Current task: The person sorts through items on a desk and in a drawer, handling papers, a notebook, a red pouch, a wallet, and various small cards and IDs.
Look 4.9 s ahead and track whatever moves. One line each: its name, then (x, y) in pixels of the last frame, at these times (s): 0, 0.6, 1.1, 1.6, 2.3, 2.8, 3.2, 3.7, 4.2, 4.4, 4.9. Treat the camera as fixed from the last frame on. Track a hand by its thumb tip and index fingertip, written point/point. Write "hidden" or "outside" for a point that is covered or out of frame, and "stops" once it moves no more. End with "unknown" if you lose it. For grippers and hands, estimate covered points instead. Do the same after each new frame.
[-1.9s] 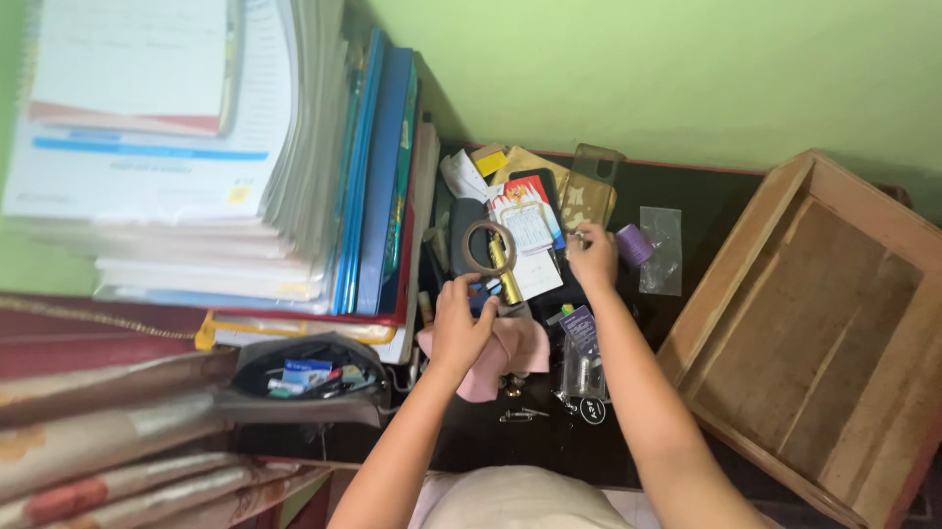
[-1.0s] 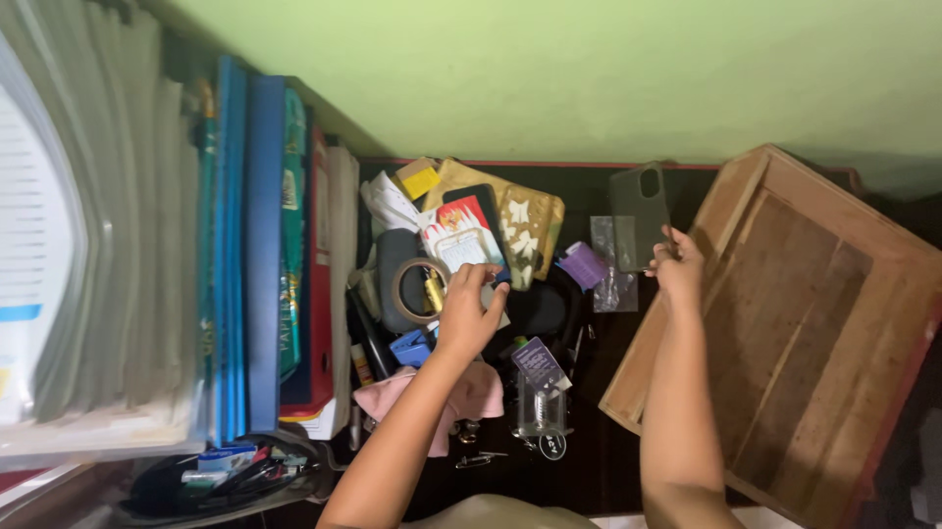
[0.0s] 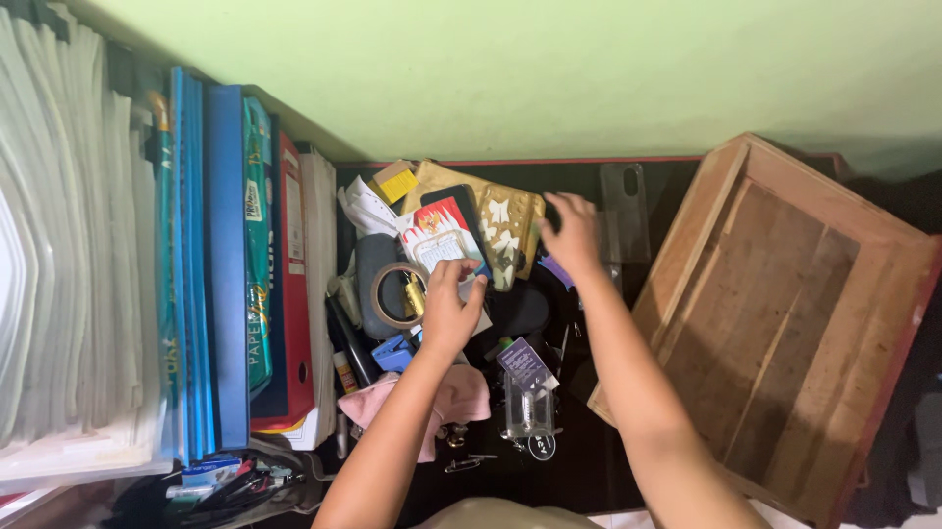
yellow zippered pouch: (478, 198) (481, 209) (518, 216) (517, 308) (554, 481) outside outside outside outside outside (538, 502)
left hand: (482, 279)/(475, 265) (464, 282)/(456, 272) (487, 300)/(475, 280) (507, 300)/(522, 290) (525, 464)/(538, 415) (572, 520)/(546, 482) (553, 506)/(542, 489) (382, 481)/(396, 464) (462, 490)/(466, 480) (461, 513)/(464, 479) (481, 444)/(437, 365)
right hand: (541, 220)/(547, 195) (541, 238)/(532, 219) (571, 243)/(567, 227) (532, 381)/(534, 394) (545, 403)/(548, 390) (591, 483)/(582, 481) (584, 527)/(600, 526) outside outside outside/(606, 527) (617, 452)/(620, 452)

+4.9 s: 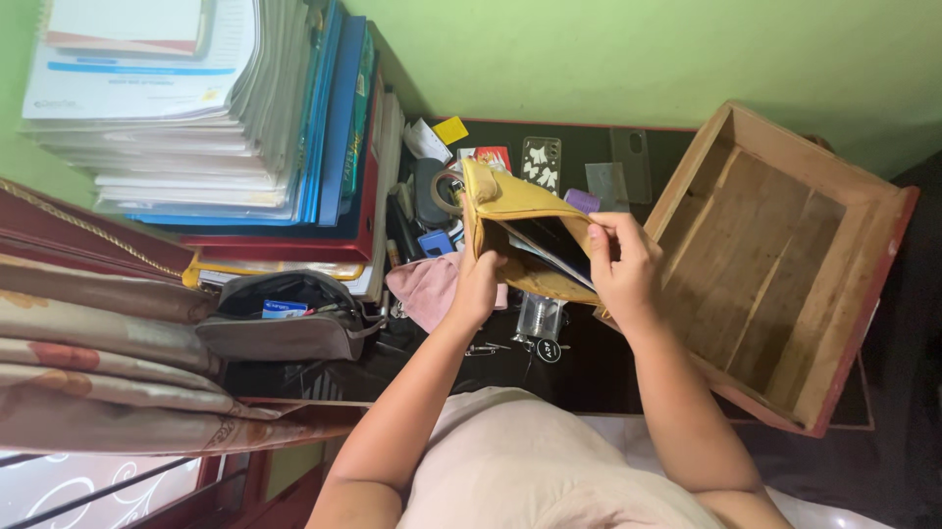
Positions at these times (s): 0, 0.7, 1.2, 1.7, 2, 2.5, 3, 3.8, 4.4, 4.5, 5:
yellow zippered pouch: (533, 235) (508, 220) (496, 222) (489, 224) (440, 218) (451, 195) (490, 204) (373, 203) (452, 136) (460, 141) (484, 182)
pink cloth: (430, 289) (430, 289) (430, 289) (430, 289) (430, 289) (430, 289) (430, 289) (484, 259) (459, 196) (474, 194) (510, 192)
white printed paper slip: hidden hidden hidden hidden (565, 232) (531, 266) hidden hidden hidden hidden hidden
navy blue passbook: hidden hidden (522, 227) (558, 222) (613, 219) (555, 233) (544, 218) stops
long white folded paper: hidden hidden hidden (572, 169) (645, 180) (552, 203) (547, 189) stops
left hand: (497, 257)/(469, 196) (492, 255)/(458, 184) (471, 229)/(441, 181) (442, 213)/(461, 209) (391, 216)/(408, 211) (420, 214)/(415, 204) (486, 218)/(445, 197) (383, 245)/(389, 220) (431, 181)/(461, 170) (438, 187)/(483, 179) (478, 210)/(519, 214)
right hand: (594, 226)/(596, 223) (513, 250)/(532, 213) (514, 243)/(526, 238) (549, 236)/(555, 225) (606, 231)/(608, 221) (556, 242)/(576, 230) (539, 235)/(537, 242) (518, 257)/(507, 244) (460, 235)/(460, 206) (450, 234)/(460, 185) (511, 200)/(510, 176)

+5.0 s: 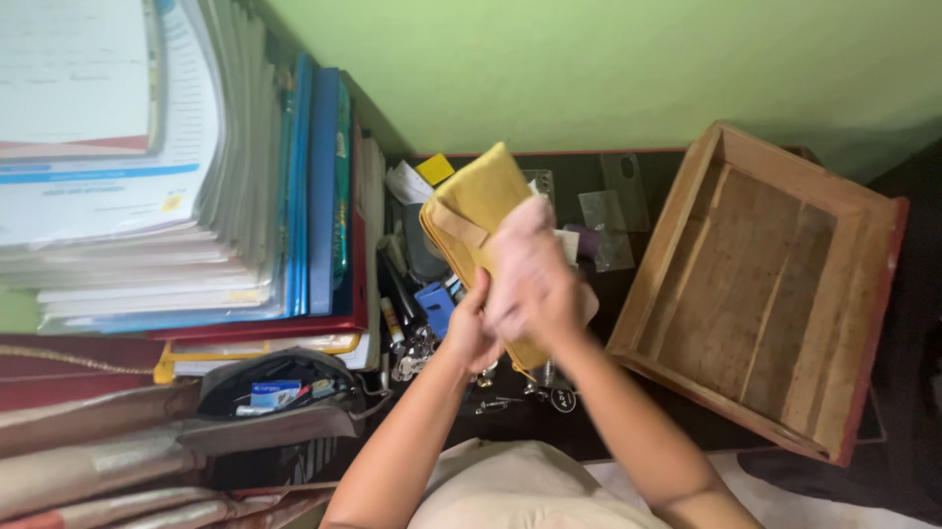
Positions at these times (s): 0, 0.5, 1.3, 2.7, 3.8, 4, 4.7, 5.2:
yellow zippered pouch: (486, 235) (527, 317) (566, 285) (426, 267) (431, 259) stops
pink cloth: (527, 264) (505, 212) (533, 204) (636, 190) (598, 213) stops
white printed paper slip: hidden hidden hidden (539, 298) (527, 318) (491, 315) (487, 303) (450, 290)
navy blue passbook: (555, 272) (555, 272) (555, 272) (555, 272) (555, 272) (547, 292) (588, 290) (591, 325)
left hand: (485, 271)/(527, 269) (491, 286)/(511, 279) (531, 305)/(519, 259) (406, 305)/(401, 280) (535, 312)/(538, 303) (492, 323)/(512, 300) (451, 276)/(505, 277) (471, 281)/(476, 289)
right hand: (524, 265)/(520, 239) (502, 219)/(496, 200) (547, 214)/(557, 185) (648, 202)/(649, 176) (538, 313)/(537, 302) (546, 294)/(575, 280) (608, 290)/(608, 283) (584, 291)/(570, 309)

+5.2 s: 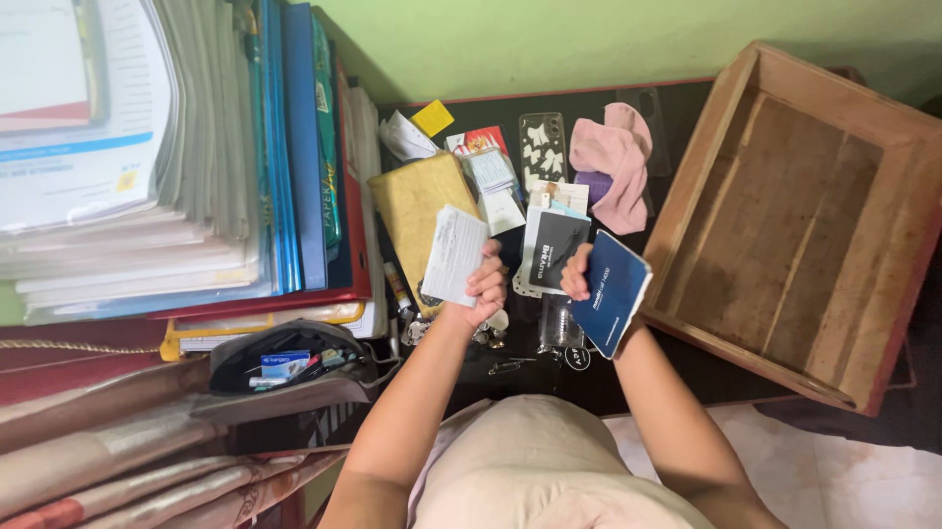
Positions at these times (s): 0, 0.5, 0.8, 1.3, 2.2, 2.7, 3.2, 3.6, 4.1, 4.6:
white printed paper slip: (455, 256) (499, 257) (508, 255) hidden hidden hidden hidden hidden hidden hidden
navy blue passbook: (609, 292) (537, 323) (557, 265) (481, 261) hidden hidden hidden hidden hidden hidden
black passbook with white lettering: (556, 250) (556, 250) (558, 249) (560, 247) (503, 266) (479, 272) (488, 273) (500, 265) (504, 302) hidden
white and light blue paper slips: hidden hidden hidden hidden (559, 229) (557, 244) (590, 241) (546, 257) (518, 255) (507, 259)
left hand: (478, 243)/(482, 252) (493, 237)/(522, 249) (497, 243)/(501, 233) (468, 277)/(503, 248) (493, 262)/(519, 260) (472, 279)/(502, 258) (482, 280)/(509, 259) (505, 263)/(526, 261) (498, 264)/(523, 249) (502, 269)/(532, 249)
right hand: (600, 249)/(584, 269) (505, 272)/(509, 239) (573, 219)/(574, 218) (562, 245)/(588, 232) (513, 258)/(529, 238) (542, 258)/(587, 228) (603, 247)/(603, 245) (568, 259)/(561, 254) (543, 257)/(540, 248) (525, 263)/(541, 266)

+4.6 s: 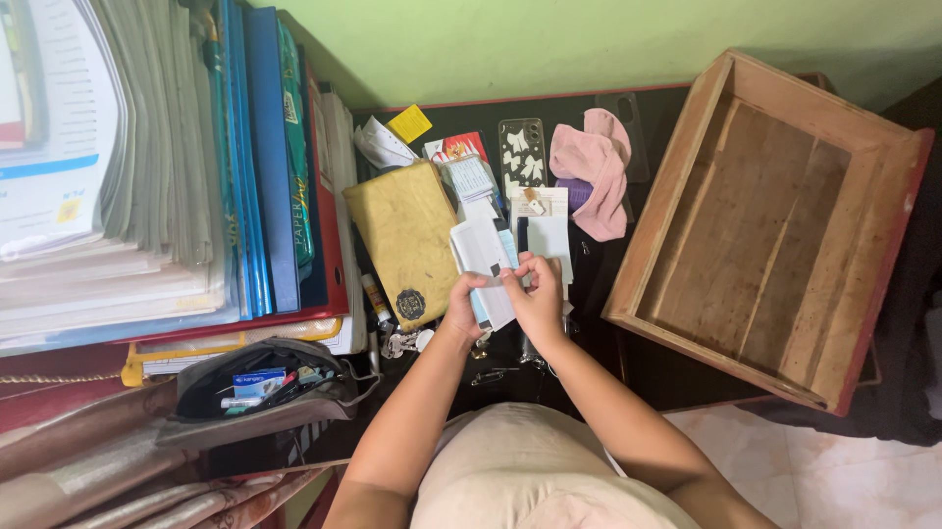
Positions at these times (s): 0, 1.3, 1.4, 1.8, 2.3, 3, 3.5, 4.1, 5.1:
white and light blue paper slips: (486, 270) (478, 285) (481, 291) (645, 236) (651, 258) (634, 237) (641, 212) (618, 217) (626, 222)
blue bank card: hidden (533, 239) (533, 239) (536, 240) (536, 242) (537, 244) (501, 170) (502, 152) (502, 152)
green photo ID card: hidden hidden hidden hidden hidden (591, 235) (539, 157) (545, 132) (545, 132)
black card with gold logo: hidden hidden hidden hidden hidden (542, 227) (542, 227) (541, 221) (525, 206)
left hand: (480, 280)/(510, 258) (469, 285)/(491, 275) (472, 284)/(486, 268) (538, 248)/(525, 228) (539, 243)/(527, 207) (553, 256)/(543, 235) (507, 172)/(500, 170) (540, 261)/(511, 223) (508, 225)/(511, 219)
right hand: (503, 273)/(519, 276) (492, 283)/(508, 260) (494, 285)/(499, 262) (652, 240)/(664, 229) (663, 265)/(673, 253) (649, 236)/(635, 210) (656, 216)/(650, 194) (632, 219)/(625, 199) (640, 224)/(634, 206)

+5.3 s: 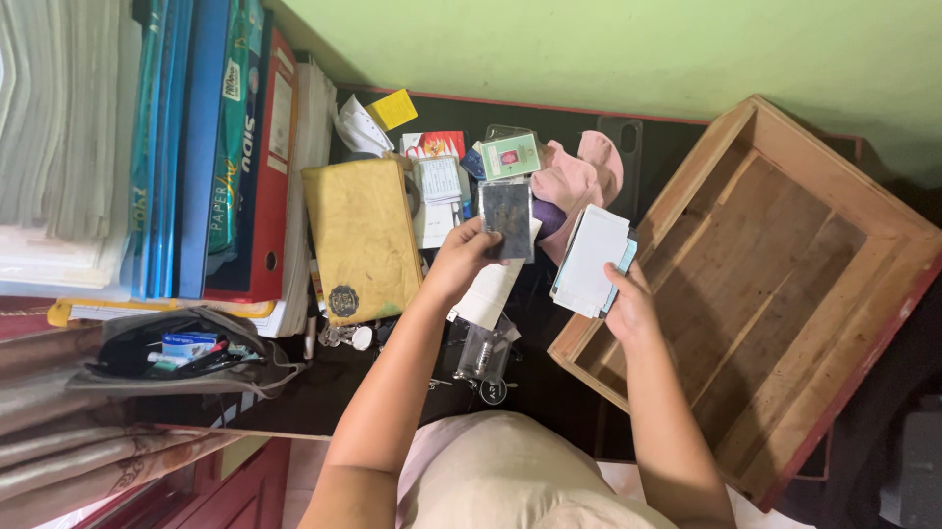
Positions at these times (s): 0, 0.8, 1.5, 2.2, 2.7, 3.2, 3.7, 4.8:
white and light blue paper slips: (592, 260) (590, 261) (608, 258) (585, 256) (564, 267) (517, 275) (535, 273) (594, 253)
black card with gold logo: (506, 220) (517, 217) (545, 236) (494, 155) (488, 165) stops
long white folded paper: (492, 285) (492, 285) (492, 285) (492, 285) (502, 250) (488, 248) (483, 290) (528, 275)
left hand: (493, 236)/(506, 230) (551, 263)/(512, 210) (572, 288)/(529, 227) (495, 188)/(477, 168) (516, 251)/(483, 196) (473, 248)/(459, 208) (483, 288)/(480, 244) (466, 305)/(465, 304)
right hand: (608, 265)/(611, 243) (603, 264)/(604, 241) (602, 260)/(598, 237) (600, 261)/(604, 241) (580, 268)/(576, 253) (537, 275)/(528, 260) (551, 281)/(539, 269) (598, 276)/(592, 247)

